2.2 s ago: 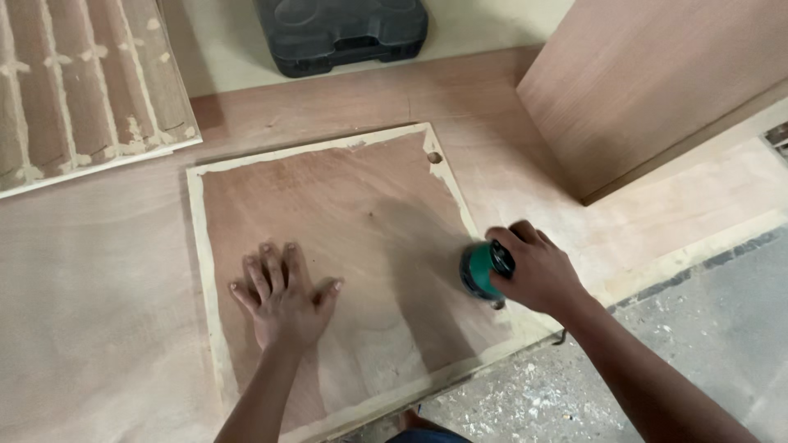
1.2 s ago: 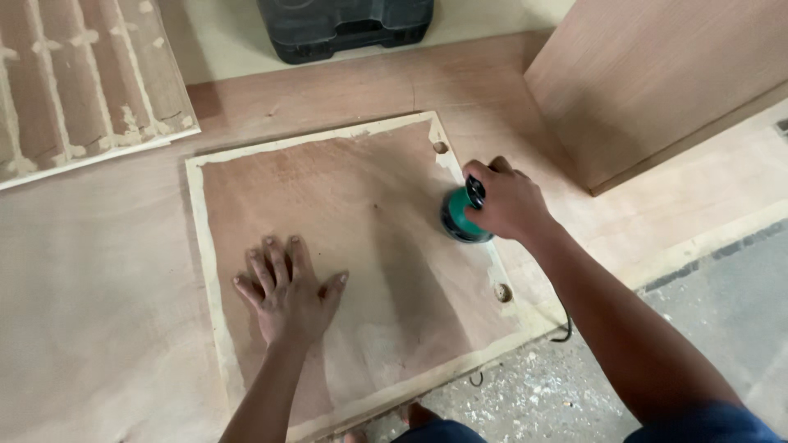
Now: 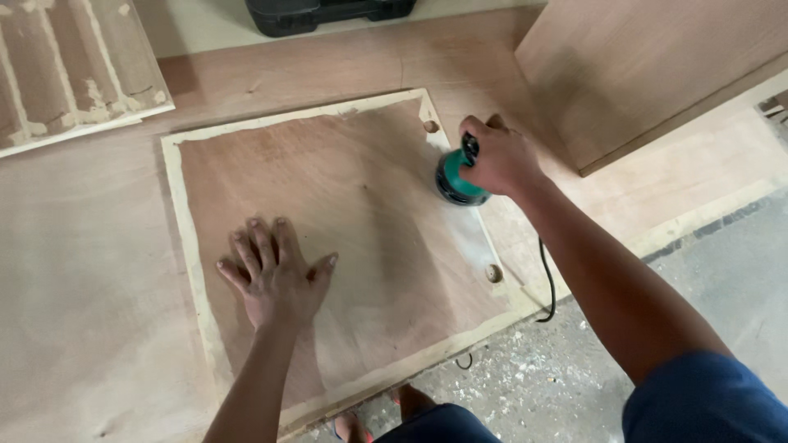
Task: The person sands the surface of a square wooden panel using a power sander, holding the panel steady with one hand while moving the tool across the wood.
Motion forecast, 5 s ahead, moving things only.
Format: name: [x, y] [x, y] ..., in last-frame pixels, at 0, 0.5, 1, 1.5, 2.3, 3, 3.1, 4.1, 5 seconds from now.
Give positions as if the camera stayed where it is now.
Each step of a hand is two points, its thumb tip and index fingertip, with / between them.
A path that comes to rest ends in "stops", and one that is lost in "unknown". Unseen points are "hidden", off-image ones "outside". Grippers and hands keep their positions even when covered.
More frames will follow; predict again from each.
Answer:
green and black power sander: [463, 174] [497, 249] [461, 185] [453, 126] [446, 167] [446, 157] [452, 177] [500, 284] [433, 346]
right hand: [458, 167]/[464, 137] [501, 253]/[504, 217] [460, 179]/[465, 150] [455, 117]/[455, 84] [442, 163]/[448, 132] [439, 152]/[445, 119] [448, 171]/[453, 141] [506, 287]/[508, 252] [428, 366]/[425, 310]

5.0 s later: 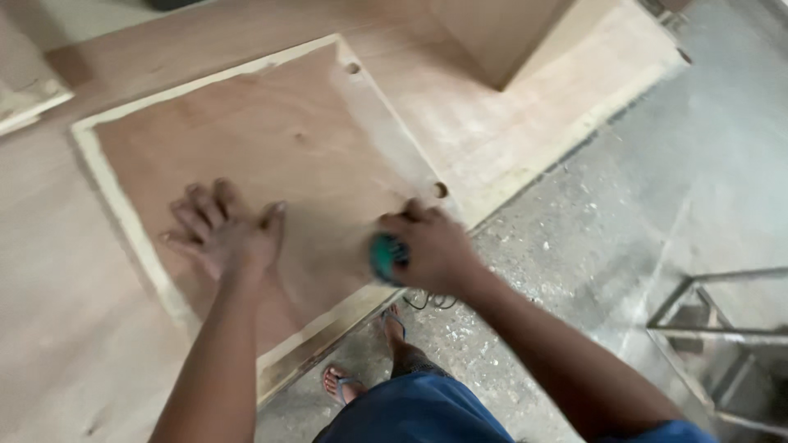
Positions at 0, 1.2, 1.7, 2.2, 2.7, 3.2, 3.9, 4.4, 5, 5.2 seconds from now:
green and black power sander: [393, 256] [385, 264] [426, 225] [453, 221] [463, 227] [399, 264] [461, 229] [431, 237] [469, 224] [453, 237]
left hand: [277, 206]/[216, 182] [279, 202]/[220, 180] [276, 202]/[219, 182] [275, 208]/[226, 200] [281, 207]/[229, 201] [294, 235]/[230, 220] [285, 251]/[211, 249] stops
right hand: [392, 274]/[378, 228] [380, 282]/[367, 240] [431, 236]/[413, 202] [462, 228]/[440, 199] [472, 235]/[449, 209] [396, 277]/[368, 249] [475, 240]/[443, 208] [440, 240]/[413, 215] [481, 226]/[453, 203] [462, 240]/[436, 217]

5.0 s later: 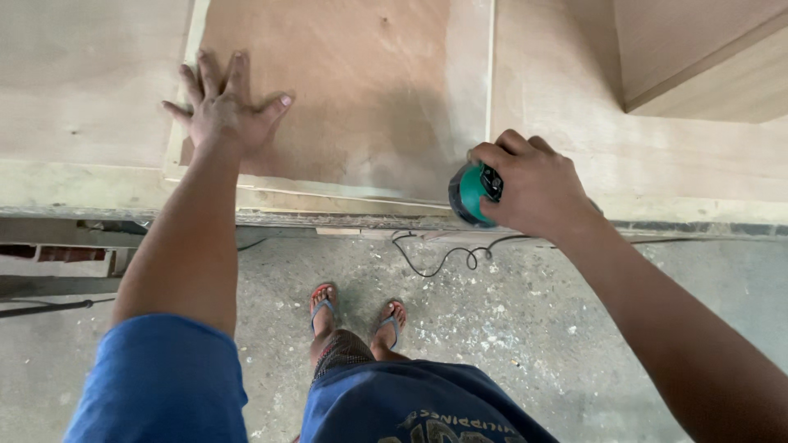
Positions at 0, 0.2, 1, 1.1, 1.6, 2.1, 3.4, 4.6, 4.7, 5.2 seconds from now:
green and black power sander: [477, 192] [449, 190] [477, 194] [458, 195] [348, 166] [427, 158] [338, 167] [282, 169] [299, 170] [365, 187]
left hand: [291, 91]/[237, 48] [292, 90]/[239, 50] [292, 89]/[238, 49] [289, 90]/[237, 49] [288, 88]/[237, 49] [271, 86]/[237, 46] [238, 95]/[203, 47] stops
right hand: [487, 204]/[475, 159] [456, 200]/[446, 158] [483, 211]/[479, 161] [466, 210]/[456, 162] [354, 168]/[338, 139] [436, 170]/[432, 123] [340, 183]/[342, 131] [286, 184]/[280, 138] [305, 182]/[297, 142] [378, 199]/[367, 160]

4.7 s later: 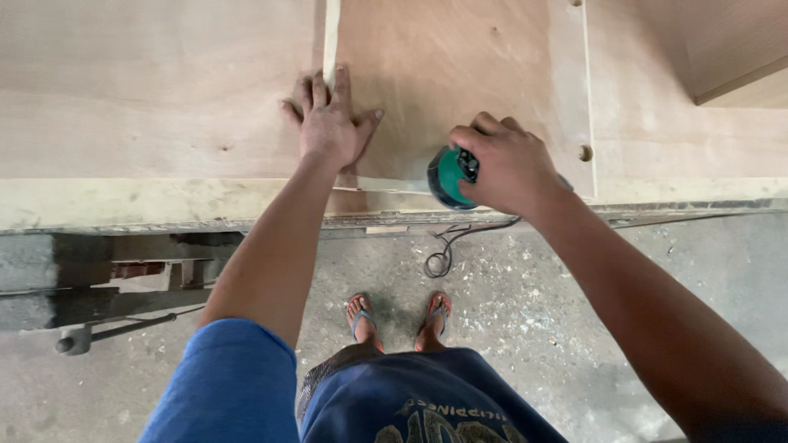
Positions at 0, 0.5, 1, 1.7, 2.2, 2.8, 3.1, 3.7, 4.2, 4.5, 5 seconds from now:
green and black power sander: [454, 176] [508, 187] [570, 196] [494, 184] [485, 172] [511, 178] [449, 173] [472, 167] [421, 178] [395, 178] [437, 170]
left hand: [379, 107]/[339, 64] [380, 109]/[340, 66] [379, 110]/[339, 65] [379, 108]/[339, 65] [368, 105]/[339, 66] [368, 105]/[340, 66] [365, 103]/[338, 65] [358, 102]/[340, 67] [350, 83]/[332, 66] [354, 109]/[322, 67] [355, 107]/[324, 69]
right hand: [461, 186]/[453, 150] [522, 197]/[510, 163] [581, 207]/[580, 166] [504, 197]/[494, 157] [496, 187]/[485, 138] [516, 193]/[516, 147] [459, 183]/[448, 145] [481, 183]/[475, 136] [433, 189]/[419, 152] [408, 185]/[391, 150] [443, 185]/[433, 142]

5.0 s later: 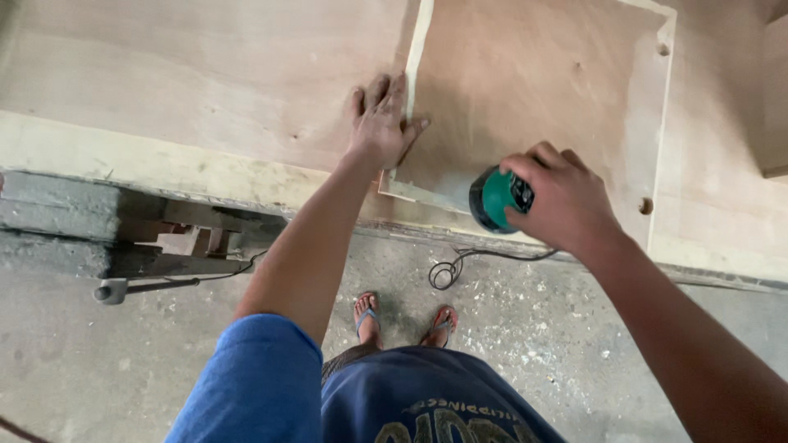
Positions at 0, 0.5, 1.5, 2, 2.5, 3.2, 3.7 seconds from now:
green and black power sander: [501, 198] [447, 192] [446, 185] [527, 177] [528, 177] [424, 166] [462, 172]
left hand: [426, 118]/[402, 75] [415, 110]/[402, 74] [422, 98]/[404, 52] [576, 197]/[557, 115] [550, 162]/[547, 138] [430, 149]/[416, 110] [472, 142]/[460, 100]
right hand: [505, 215]/[503, 169] [456, 205]/[448, 165] [445, 198]/[449, 145] [552, 178]/[569, 100] [622, 137]/[652, 103] [615, 137]/[638, 110] [614, 138]/[639, 110]

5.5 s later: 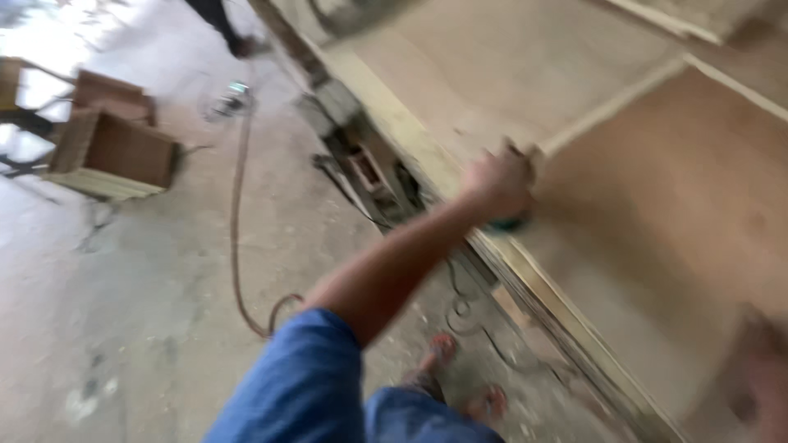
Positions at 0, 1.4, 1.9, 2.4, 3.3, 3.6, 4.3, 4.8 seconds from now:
green and black power sander: [506, 209] [552, 232] [494, 200] [493, 203] [498, 202] [508, 184] [508, 182] [511, 193]
left hand: [532, 201]/[530, 164] [570, 220]/[588, 187] [493, 182]/[510, 162] [499, 186]/[514, 167] [503, 183]/[513, 164] [515, 168]/[525, 144] [513, 166]/[523, 142] [520, 171]/[526, 152]
right hand: [748, 311]/[750, 338] [740, 315]/outside stops

